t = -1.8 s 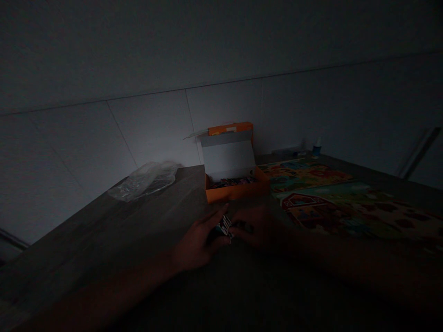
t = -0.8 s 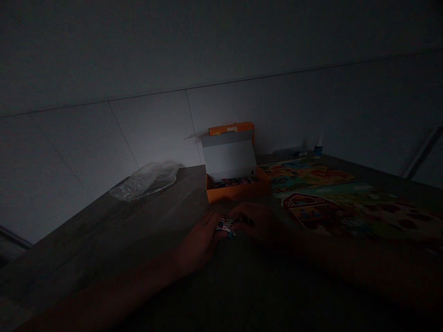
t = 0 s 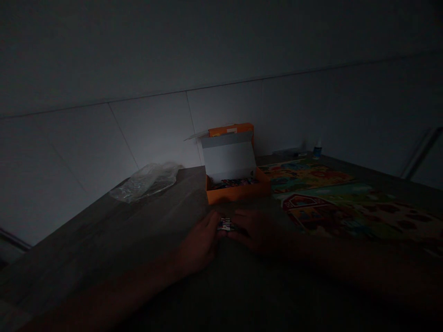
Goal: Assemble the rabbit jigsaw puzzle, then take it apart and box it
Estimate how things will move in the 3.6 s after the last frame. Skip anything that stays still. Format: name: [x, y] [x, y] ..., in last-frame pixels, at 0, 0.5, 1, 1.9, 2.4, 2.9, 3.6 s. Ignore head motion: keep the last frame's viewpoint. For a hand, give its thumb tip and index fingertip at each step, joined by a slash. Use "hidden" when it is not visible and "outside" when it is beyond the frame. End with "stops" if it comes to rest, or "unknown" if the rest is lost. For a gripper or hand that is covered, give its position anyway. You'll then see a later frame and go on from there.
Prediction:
stack of dark puzzle pieces: [226, 224] [242, 177] hidden hidden hidden hidden hidden
orange flip-lid puzzle box: [237, 185] [234, 187] [229, 199] [226, 206] [228, 214] [233, 218] [215, 224]
left hand: [223, 231]/[227, 226] [213, 213]/[211, 189] [213, 213]/[213, 209] [216, 223]/[214, 228] [199, 196]/[198, 190] unknown
right hand: [231, 233]/[231, 230] [247, 186]/[249, 187] [248, 195]/[247, 193] [246, 191]/[247, 179] [257, 189]/[247, 178] [258, 182]/[248, 183] [247, 196]/[236, 189]

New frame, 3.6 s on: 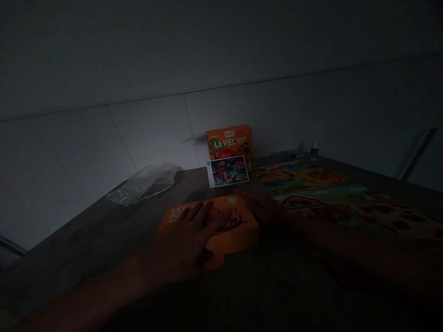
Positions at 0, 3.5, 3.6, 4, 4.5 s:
orange flip-lid puzzle box: [211, 227] [72, 232] stops
farm jigsaw puzzle: [364, 216] [279, 256] [279, 256] [277, 260] [249, 273]
left hand: [204, 255]/[228, 215] [220, 229]/[219, 220] [219, 228]/[217, 220] [214, 226]/[208, 220] [212, 224]/[212, 220]
right hand: [244, 198]/[233, 191] [306, 257]/[303, 241] [294, 250]/[293, 238] [230, 222]/[228, 216] [261, 238]/[251, 215]

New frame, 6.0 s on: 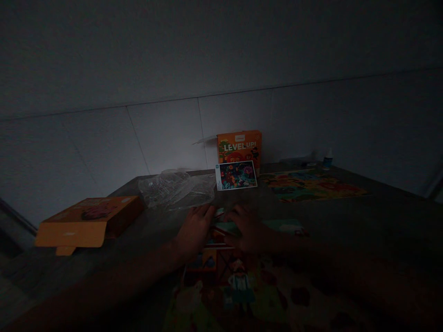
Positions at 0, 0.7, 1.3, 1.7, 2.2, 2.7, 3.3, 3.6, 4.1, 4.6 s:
farm jigsaw puzzle: [253, 280] [253, 280] [253, 280] [253, 280] [253, 280] [253, 280] [253, 280] [253, 280] [252, 278] [234, 285]
stack of farm puzzle pieces: [219, 214] [215, 211] [223, 223] [226, 219] [226, 222] [224, 219] [224, 219] [222, 221] [222, 219] [220, 212]
left hand: [207, 224]/[219, 212] [214, 211]/[217, 209] [217, 214]/[219, 222] [214, 218]/[220, 218] [216, 220]/[226, 217] [220, 220]/[224, 218] [216, 231]/[228, 215] [221, 228]/[227, 216] [220, 224]/[223, 217] [218, 217]/[218, 211]
right hand: [226, 240]/[225, 222] [228, 237]/[221, 218] [230, 234]/[222, 219] [238, 221]/[230, 213] [229, 227]/[229, 214] [235, 217]/[231, 214] [236, 218]/[227, 213] [235, 219]/[226, 213] [257, 242]/[255, 225] [237, 244]/[242, 229]

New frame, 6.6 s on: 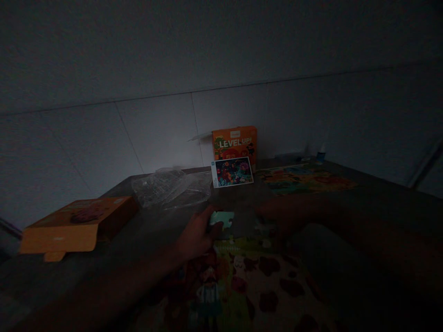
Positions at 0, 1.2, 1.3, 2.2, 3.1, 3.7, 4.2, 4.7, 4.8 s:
right hand: [264, 243]/[262, 222] [267, 244]/[266, 231] [266, 248]/[264, 235] unknown

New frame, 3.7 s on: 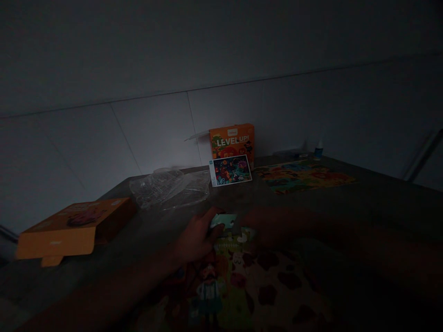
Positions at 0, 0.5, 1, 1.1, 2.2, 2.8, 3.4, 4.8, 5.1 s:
farm jigsaw puzzle: [230, 285] [230, 285] [230, 285] [230, 285] [230, 285] [248, 277] [261, 271] [260, 279] [260, 279]
stack of farm puzzle pieces: [223, 221] [223, 221] [223, 222] [223, 222] [221, 223] [206, 200] [215, 209] [221, 220] [219, 214]
left hand: [221, 226]/[225, 219] [222, 226]/[225, 220] [221, 227]/[226, 219] [222, 226]/[226, 219] [227, 229]/[229, 219] [208, 204]/[204, 201] [214, 215]/[214, 209] [221, 230]/[224, 216] [218, 222]/[221, 212]
right hand: [255, 255]/[243, 243] [258, 243]/[241, 235] unknown

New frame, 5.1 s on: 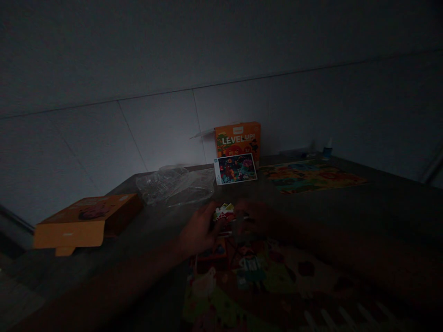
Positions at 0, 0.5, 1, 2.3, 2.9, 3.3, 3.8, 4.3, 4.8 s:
stack of farm puzzle pieces: [224, 212] [228, 217] [218, 203] [213, 200] [213, 199] [208, 197] [217, 204] [220, 203] [221, 204]
left hand: [223, 220]/[226, 210] [226, 225]/[228, 216] [218, 208]/[214, 200] [213, 204]/[210, 198] [214, 204]/[210, 198] [213, 204]/[209, 198] [214, 214]/[213, 203] [203, 233]/[191, 225] [205, 252]/[211, 238]
right hand: [238, 228]/[233, 216] [235, 219]/[233, 205] [235, 216]/[226, 206] [217, 249]/[214, 240] [212, 245]/[215, 238] [213, 214]/[215, 207] [213, 214]/[212, 198] [218, 204]/[219, 193] [217, 203]/[220, 196]

